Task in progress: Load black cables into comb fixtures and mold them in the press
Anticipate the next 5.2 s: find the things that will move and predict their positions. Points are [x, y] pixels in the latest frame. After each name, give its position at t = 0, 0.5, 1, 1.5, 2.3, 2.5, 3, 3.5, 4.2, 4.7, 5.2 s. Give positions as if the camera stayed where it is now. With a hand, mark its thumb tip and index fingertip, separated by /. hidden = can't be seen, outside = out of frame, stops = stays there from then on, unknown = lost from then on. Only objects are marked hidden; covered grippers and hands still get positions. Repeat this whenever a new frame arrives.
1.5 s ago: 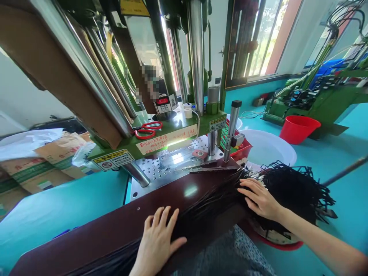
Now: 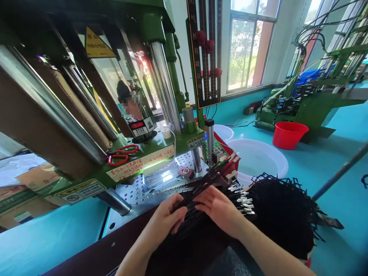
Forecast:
bunch of black cables with metal plugs: [193, 196] [227, 207] [243, 202] [234, 219] [172, 218] [167, 227] [180, 231] [196, 230] [193, 227] [191, 228] [188, 227]
metal comb fixture bar: [167, 191] [167, 191] [167, 191] [167, 191] [176, 185] [175, 187] [190, 209] [194, 205] [191, 202] [189, 205] [189, 206]
left hand: [189, 206]/[183, 211] [224, 213]/[229, 219] [245, 195]/[245, 205] [238, 225]/[243, 229] [180, 207]/[183, 213] [170, 216]/[174, 222] [191, 221]/[189, 227] [205, 225]/[203, 229] [201, 218]/[200, 228] [200, 220]/[199, 230] [190, 216]/[190, 222]
right hand: [214, 196]/[204, 186] [221, 201]/[212, 198] [243, 192]/[225, 184] [228, 209]/[212, 198] [197, 181]/[191, 180] [196, 180]/[192, 182] [206, 215]/[199, 205] [206, 214]/[202, 204] [207, 214]/[202, 205] [204, 219]/[200, 207] [204, 217]/[200, 207]

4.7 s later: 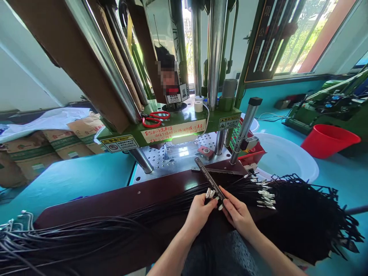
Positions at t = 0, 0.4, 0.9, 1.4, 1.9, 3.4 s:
bunch of black cables with metal plugs: [209, 202] [206, 200] [205, 202] [203, 203] [201, 205] [203, 207]
metal comb fixture bar: [213, 182] [214, 183] [208, 186] [209, 187] [207, 188] [205, 192]
left hand: [219, 198]/[216, 206] [210, 192]/[209, 197] [211, 193]/[208, 200] [205, 187]/[201, 195] [195, 184]/[197, 195] [199, 188]/[195, 203]
right hand: [224, 198]/[219, 187] [225, 197]/[220, 188] [221, 201]/[215, 189] [222, 199]/[217, 190] [222, 200]/[215, 191] [221, 206]/[214, 194]

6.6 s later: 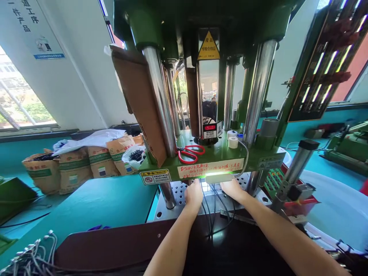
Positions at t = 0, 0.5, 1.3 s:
bunch of black cables with metal plugs: [212, 203] [214, 207] [220, 209]
left hand: [196, 186]/[198, 184] [202, 186]/[202, 186] [208, 183]/[209, 183]
right hand: [220, 180]/[220, 179] [217, 181]/[217, 181] [208, 177]/[207, 177]

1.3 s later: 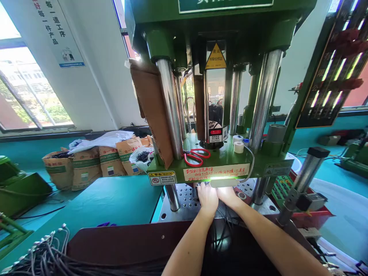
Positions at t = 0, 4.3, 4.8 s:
bunch of black cables with metal plugs: [224, 215] [222, 227] [222, 227]
right hand: [212, 181]/[212, 181] outside outside

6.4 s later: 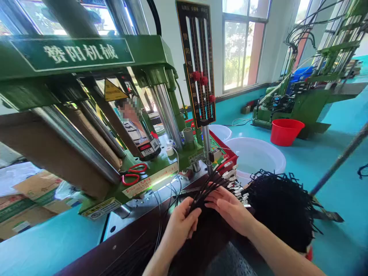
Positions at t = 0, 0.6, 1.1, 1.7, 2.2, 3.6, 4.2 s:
bunch of black cables with metal plugs: [201, 195] [218, 181] [217, 180] [223, 184] [224, 184] [239, 201] [229, 238]
left hand: [201, 207]/[198, 211] [220, 187]/[221, 191] [214, 182]/[214, 190] [222, 189]/[222, 195] [222, 190]/[224, 193] [241, 209]/[242, 216] [234, 229]/[242, 240]
right hand: [219, 200]/[210, 185] [217, 184]/[210, 180] [226, 175]/[226, 181] [232, 173]/[228, 172] [231, 173]/[226, 168] [238, 189]/[232, 192] [217, 224]/[203, 221]

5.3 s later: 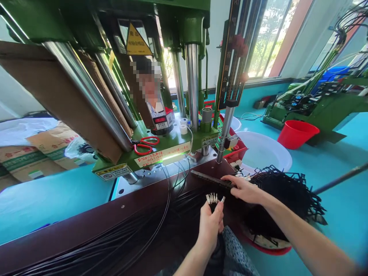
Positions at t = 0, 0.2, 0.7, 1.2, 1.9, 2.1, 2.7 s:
metal comb fixture bar: [214, 180] [219, 182] [220, 179] [222, 180] [219, 181] [220, 178] [214, 183]
bunch of black cables with metal plugs: [213, 207] [219, 206] [221, 205] [221, 206] [211, 202] [217, 201] [214, 201]
left hand: [223, 199]/[218, 206] [229, 198]/[223, 205] [234, 198]/[225, 205] [231, 200]/[224, 206] [221, 194]/[220, 200] [224, 192]/[219, 199] [227, 195]/[220, 203]
right hand: [232, 192]/[222, 183] [234, 189]/[225, 185] [235, 194]/[227, 185] [236, 193]/[227, 184] [234, 194]/[226, 185] [235, 193]/[228, 185] [231, 200]/[224, 188]

